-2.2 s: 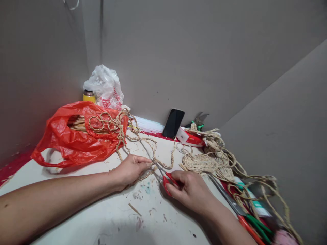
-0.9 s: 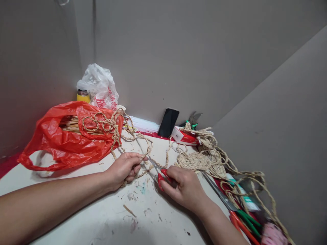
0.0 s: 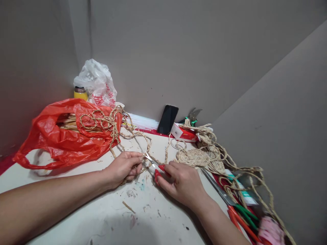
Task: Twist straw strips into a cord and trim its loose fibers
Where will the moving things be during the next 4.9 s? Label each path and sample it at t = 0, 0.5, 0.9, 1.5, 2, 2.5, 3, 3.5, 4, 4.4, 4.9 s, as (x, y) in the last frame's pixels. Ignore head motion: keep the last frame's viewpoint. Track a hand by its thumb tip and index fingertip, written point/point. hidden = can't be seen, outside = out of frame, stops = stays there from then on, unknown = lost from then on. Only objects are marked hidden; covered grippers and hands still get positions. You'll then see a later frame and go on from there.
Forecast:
small red-handled scissors: (156, 167) (156, 169) (165, 163) (168, 157) (180, 154) (176, 156) (202, 150) (258, 148) (205, 153) (217, 147) (217, 146)
twisted straw cord: (146, 155) (147, 157) (148, 157) (156, 174) (162, 171) (160, 174) (162, 163) (165, 150) (165, 168) (167, 168) (167, 163)
left hand: (146, 159)/(144, 164) (149, 161)/(148, 164) (148, 162)/(150, 166) (146, 182)/(154, 178) (150, 186)/(156, 185) (161, 177)/(154, 186) (150, 171)/(152, 177) (131, 157)/(136, 152) (155, 170)/(159, 162) (157, 173)/(156, 180) (159, 176)/(159, 168)
right hand: (160, 175)/(167, 179) (159, 175)/(168, 182) (165, 168)/(173, 181) (166, 159)/(164, 164) (176, 156)/(176, 160) (172, 160)/(168, 163) (198, 151)/(193, 153) (244, 143)/(240, 147) (201, 156)/(194, 159) (210, 150)/(206, 154) (209, 148)/(201, 150)

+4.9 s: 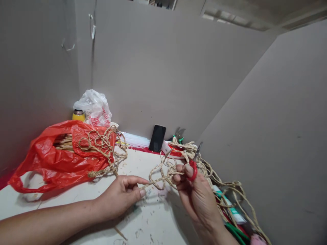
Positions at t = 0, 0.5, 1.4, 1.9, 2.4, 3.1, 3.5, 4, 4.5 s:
small red-handled scissors: (193, 164) (176, 168) (146, 189) (146, 188) (148, 189) (148, 188) (147, 188) (151, 185) (151, 184)
twisted straw cord: (156, 182) (142, 171) (137, 170) (137, 168) (137, 169) (136, 167) (137, 168) (137, 170) (139, 171)
left hand: (149, 195)/(150, 187) (137, 177)/(142, 178) (134, 176)/(135, 172) (137, 176)/(136, 173) (137, 176)/(136, 173) (136, 174)/(136, 171) (137, 176)/(137, 172) stops
right hand: (187, 166)/(183, 168) (169, 170)/(169, 178) (149, 196)/(155, 200) (149, 196)/(156, 203) (150, 195)/(159, 205) (151, 196)/(156, 200) (149, 195)/(155, 203) (152, 191)/(159, 202) (153, 188)/(159, 199)

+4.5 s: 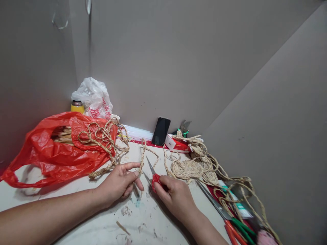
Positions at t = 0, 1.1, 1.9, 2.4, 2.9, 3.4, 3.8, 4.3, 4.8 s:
small red-handled scissors: (154, 178) (182, 165) (177, 163) (150, 183) (149, 186) (149, 188) (148, 189) (158, 175) (160, 175)
twisted straw cord: (142, 165) (157, 186) (154, 177) (142, 167) (141, 168) (141, 169) (140, 172) (144, 172) (150, 192)
left hand: (141, 171)/(142, 166) (149, 193)/(150, 200) (148, 184)/(143, 184) (140, 172)/(137, 171) (140, 173)/(137, 172) (139, 171)/(136, 175) (139, 173)/(136, 177) (142, 172)/(141, 176) (153, 198)/(162, 199)
right hand: (156, 182)/(163, 194) (185, 171)/(180, 181) (174, 163)/(175, 168) (155, 190)/(162, 197) (153, 193)/(159, 199) (153, 194)/(159, 202) (153, 196)/(160, 207) (152, 178)/(153, 192) (157, 177)/(157, 183)

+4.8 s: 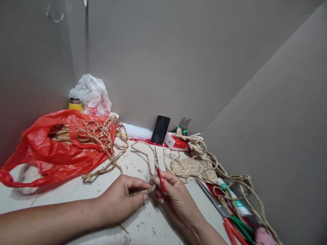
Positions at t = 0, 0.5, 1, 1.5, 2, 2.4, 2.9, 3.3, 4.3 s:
small red-handled scissors: (159, 174) (200, 161) (183, 169) (190, 171) (167, 169) (152, 182) (150, 188) (150, 186) (165, 169)
twisted straw cord: (149, 191) (163, 178) (163, 185) (163, 189) (144, 167) (142, 167) (140, 170) (139, 171) (151, 180)
left hand: (152, 197)/(161, 198) (139, 195)/(150, 185) (150, 197)/(156, 176) (155, 195)/(150, 198) (141, 169)/(137, 173) (141, 169)/(138, 171) (138, 171)/(137, 171) (138, 171)/(136, 172) (148, 182)/(152, 188)
right hand: (155, 176)/(156, 182) (192, 159)/(190, 165) (173, 173)/(172, 175) (175, 172)/(177, 176) (165, 177)/(171, 185) (157, 189)/(164, 196) (154, 194)/(162, 203) (154, 193)/(162, 206) (159, 170)/(159, 180)

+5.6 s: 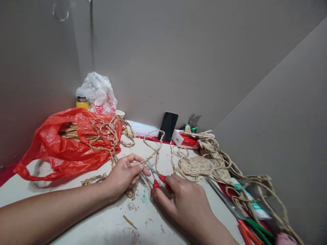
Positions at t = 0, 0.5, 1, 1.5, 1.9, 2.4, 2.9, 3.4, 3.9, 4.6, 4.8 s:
small red-handled scissors: (156, 178) (155, 179) (156, 179) (173, 168) (189, 162) (184, 165) (162, 175) (155, 175) (154, 176) stops
twisted straw cord: (146, 161) (146, 161) (145, 161) (159, 180) (167, 186) (165, 180) (146, 158) (144, 158) (144, 159) stops
left hand: (147, 165)/(143, 162) (148, 166)/(143, 162) (146, 165)/(142, 161) (158, 183)/(157, 180) (165, 195)/(159, 198) (160, 184)/(159, 191) (144, 165)/(141, 163) (144, 163)/(140, 162) (146, 167)/(141, 166) (148, 169)/(145, 164) (148, 169)/(145, 164)
right hand: (159, 188)/(167, 193) (158, 187)/(166, 198) (159, 186)/(166, 199) (166, 168)/(164, 179) (180, 164)/(182, 176) (177, 166)/(180, 179) (164, 180)/(170, 189) (159, 184)/(165, 186) (158, 186)/(164, 190) stops

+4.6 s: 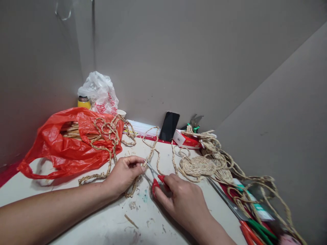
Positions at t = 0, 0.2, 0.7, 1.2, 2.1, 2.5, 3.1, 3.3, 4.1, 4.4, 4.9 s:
small red-handled scissors: (155, 177) (155, 177) (159, 176) (157, 175) (157, 176) (164, 170) (170, 171) (180, 166) (169, 174) (163, 172) (161, 177)
twisted straw cord: (147, 161) (147, 160) (147, 159) (148, 159) (147, 159) (148, 161) (159, 182) (158, 176) (152, 157) (149, 155) (151, 162)
left hand: (150, 169)/(146, 164) (150, 169)/(147, 163) (148, 166)/(145, 161) (150, 168)/(147, 161) (149, 166)/(147, 159) (151, 167)/(148, 160) (159, 190)/(156, 177) (152, 184)/(155, 181) (149, 163)/(148, 165) (148, 160)/(148, 161) (152, 165)/(152, 169)
right hand: (158, 185)/(165, 190) (159, 186)/(166, 192) (161, 183)/(167, 194) (160, 185)/(167, 189) (160, 184)/(167, 192) (163, 177)/(170, 192) (165, 171)/(167, 180) (174, 165)/(177, 176) (166, 176)/(175, 189) (165, 180)/(172, 185) (165, 186)/(172, 190)

